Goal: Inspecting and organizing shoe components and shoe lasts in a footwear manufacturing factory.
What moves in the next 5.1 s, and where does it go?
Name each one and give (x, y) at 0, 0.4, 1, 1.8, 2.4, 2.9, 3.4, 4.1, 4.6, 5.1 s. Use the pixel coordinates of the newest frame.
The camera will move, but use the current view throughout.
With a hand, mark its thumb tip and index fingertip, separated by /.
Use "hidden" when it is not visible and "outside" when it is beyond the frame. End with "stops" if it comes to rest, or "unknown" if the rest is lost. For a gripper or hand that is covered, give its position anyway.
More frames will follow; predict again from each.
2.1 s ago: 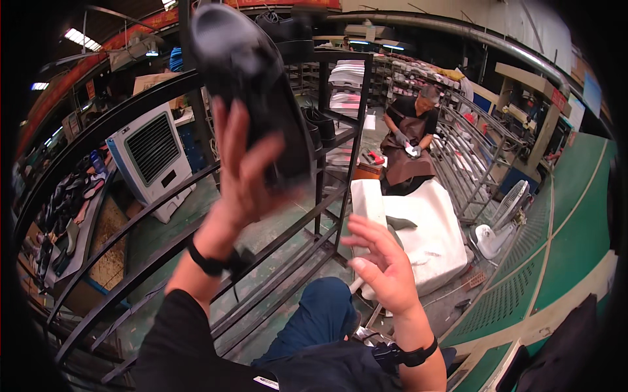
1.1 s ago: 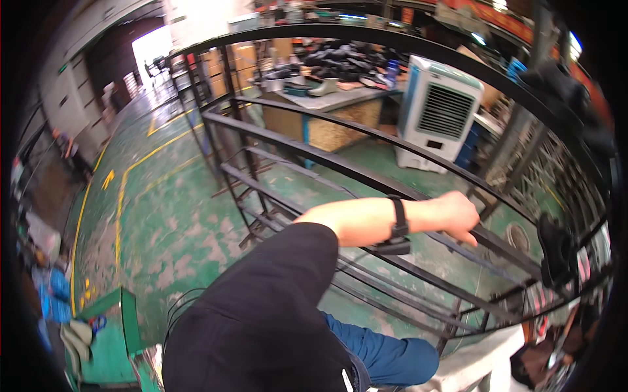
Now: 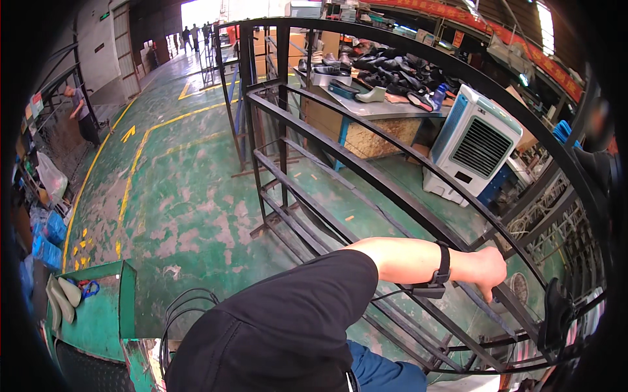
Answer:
left hand: (483, 301)/(484, 280) (484, 298)/(484, 279) (485, 297)/(484, 279) (485, 296)/(484, 278) (485, 297)/(484, 278) (485, 298)/(484, 279) (486, 297)/(485, 278) (484, 296)/(484, 279) (487, 298)/(487, 282) (497, 330)/(514, 321)

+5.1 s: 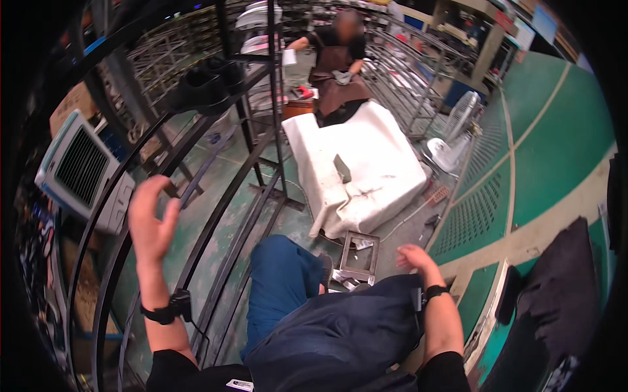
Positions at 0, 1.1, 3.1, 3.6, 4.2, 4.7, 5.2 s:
left hand: (177, 203)/(167, 179) (233, 205)/(236, 173) (235, 195)/(234, 174) (236, 196)/(232, 176) (238, 193)/(238, 172) (234, 196)/(233, 176) (238, 193)/(234, 174)
right hand: (398, 248)/(397, 251) (431, 308)/(427, 297) (439, 296)/(436, 286) (463, 303)/(457, 295) (447, 299)/(444, 289) (437, 295)/(436, 286) (431, 281)/(431, 276)

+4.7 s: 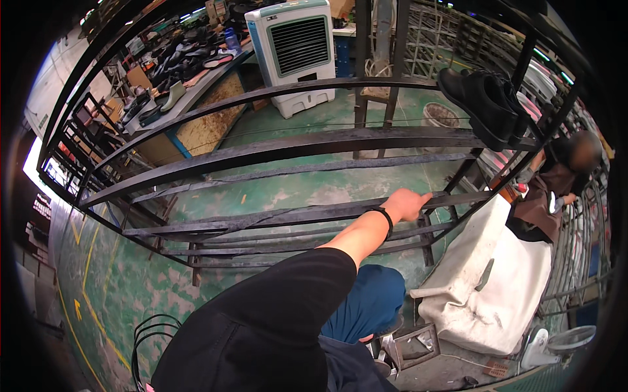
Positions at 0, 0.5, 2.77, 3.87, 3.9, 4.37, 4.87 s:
left hand: (413, 210)/(430, 195) (419, 211)/(432, 195) (423, 215)/(439, 198) (395, 208)/(408, 191) (403, 209)/(417, 193) (419, 212)/(433, 197) (419, 213)/(434, 197)

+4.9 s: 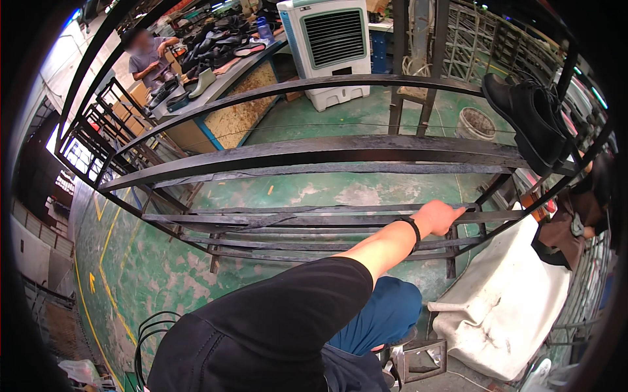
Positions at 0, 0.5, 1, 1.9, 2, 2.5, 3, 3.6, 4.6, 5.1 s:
left hand: (444, 224)/(461, 209) (443, 224)/(459, 212) (435, 220)/(453, 203) (435, 212)/(453, 195) (434, 210)/(453, 192) (432, 215)/(450, 198) (433, 215)/(452, 198) unknown

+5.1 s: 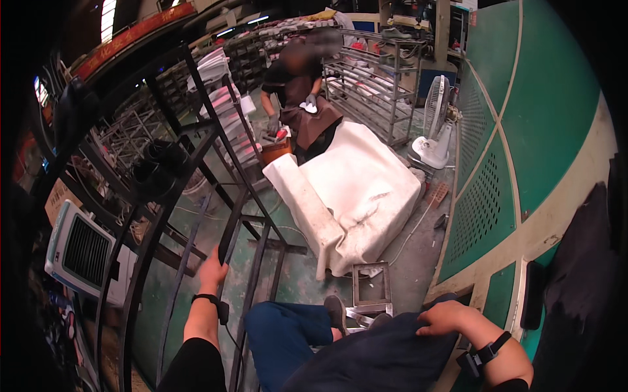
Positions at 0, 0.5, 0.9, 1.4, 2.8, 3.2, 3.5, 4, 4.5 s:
right hand: (417, 335)/(420, 321) (417, 337)/(418, 323) (417, 339)/(420, 323) (419, 339)/(421, 323) (419, 332)/(419, 316) (413, 323)/(406, 290) (442, 303)/(466, 253) (412, 351)/(402, 331) (417, 344)/(415, 327)

